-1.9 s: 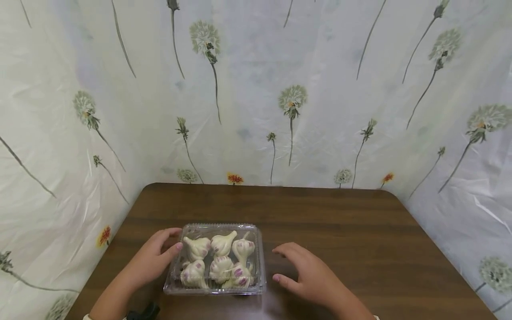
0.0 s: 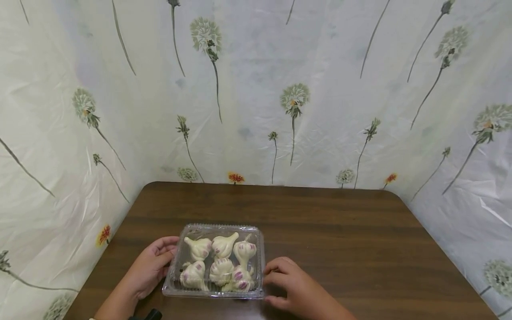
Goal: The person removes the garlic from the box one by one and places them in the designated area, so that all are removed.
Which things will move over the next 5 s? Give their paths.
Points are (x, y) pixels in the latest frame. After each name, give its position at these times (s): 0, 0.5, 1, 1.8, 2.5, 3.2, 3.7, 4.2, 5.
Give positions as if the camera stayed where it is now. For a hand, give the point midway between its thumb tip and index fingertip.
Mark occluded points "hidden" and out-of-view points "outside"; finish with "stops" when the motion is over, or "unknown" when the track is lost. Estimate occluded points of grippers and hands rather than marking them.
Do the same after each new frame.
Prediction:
clear plastic hinged box lid: (216, 259) (216, 259) (216, 259) (216, 251) (216, 236) (219, 209) (222, 198) (225, 199) (225, 210)
right hand: (272, 288) (273, 291) (272, 289) (272, 280) (271, 255) (273, 225) (271, 220) (271, 221) (272, 225)

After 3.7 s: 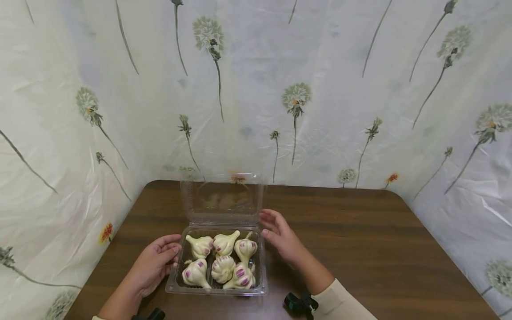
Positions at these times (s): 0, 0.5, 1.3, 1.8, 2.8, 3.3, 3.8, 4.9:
clear plastic hinged box lid: (223, 197) (226, 198) (226, 208) stops
right hand: (272, 219) (272, 220) (273, 224) (271, 225) (256, 249) (251, 261) (249, 267) (248, 270)

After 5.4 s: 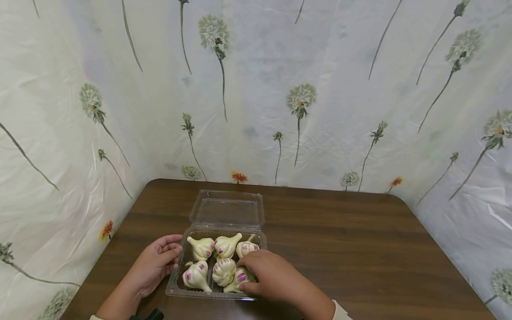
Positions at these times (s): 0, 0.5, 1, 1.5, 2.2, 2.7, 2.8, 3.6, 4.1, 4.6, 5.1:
white garlic bulb with purple marks: (242, 280) (242, 279) (244, 277) (245, 274) (247, 271) (247, 269) (247, 268) (254, 256) (264, 253) (275, 248) (285, 246)
right hand: (249, 273) (250, 271) (252, 268) (252, 265) (254, 263) (255, 259) (254, 259) (264, 246) (275, 243) (286, 240) (296, 237)

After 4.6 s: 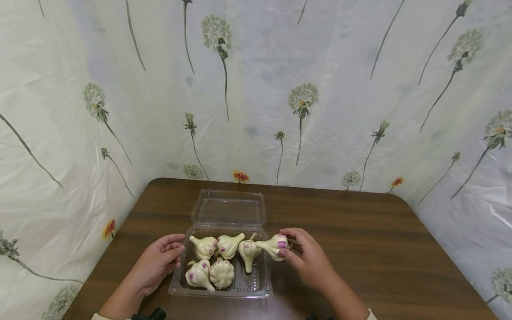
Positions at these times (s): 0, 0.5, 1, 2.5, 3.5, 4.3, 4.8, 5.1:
white garlic bulb with purple marks: (277, 247) (287, 245) (296, 246) (332, 244) (335, 247) stops
right hand: (288, 239) (297, 236) (305, 237) (341, 235) (343, 236) (346, 233) (348, 232) (351, 230)

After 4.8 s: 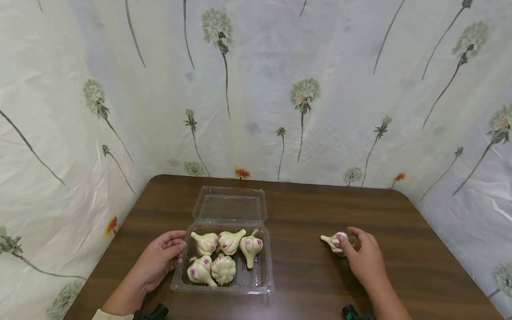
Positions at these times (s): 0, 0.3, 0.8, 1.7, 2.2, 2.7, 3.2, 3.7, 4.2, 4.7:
right hand: (350, 228) (353, 226) (340, 225) (299, 238) (281, 238) (270, 237) (261, 237) (252, 241) (254, 242) (258, 246)

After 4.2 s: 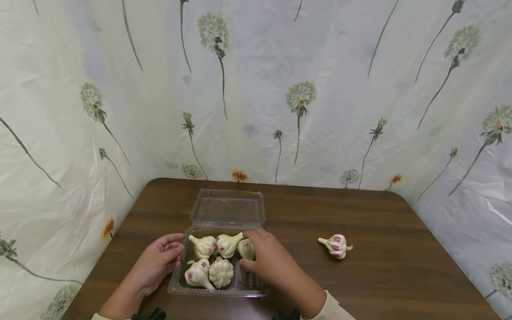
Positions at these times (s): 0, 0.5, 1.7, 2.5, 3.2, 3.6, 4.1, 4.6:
white garlic bulb with purple marks: (247, 249) (247, 251) (244, 254) (243, 251) (243, 250) (245, 248) (253, 245) (259, 242)
right hand: (251, 244) (255, 248) (256, 249) (256, 246) (256, 246) (259, 245) (267, 242) (274, 241)

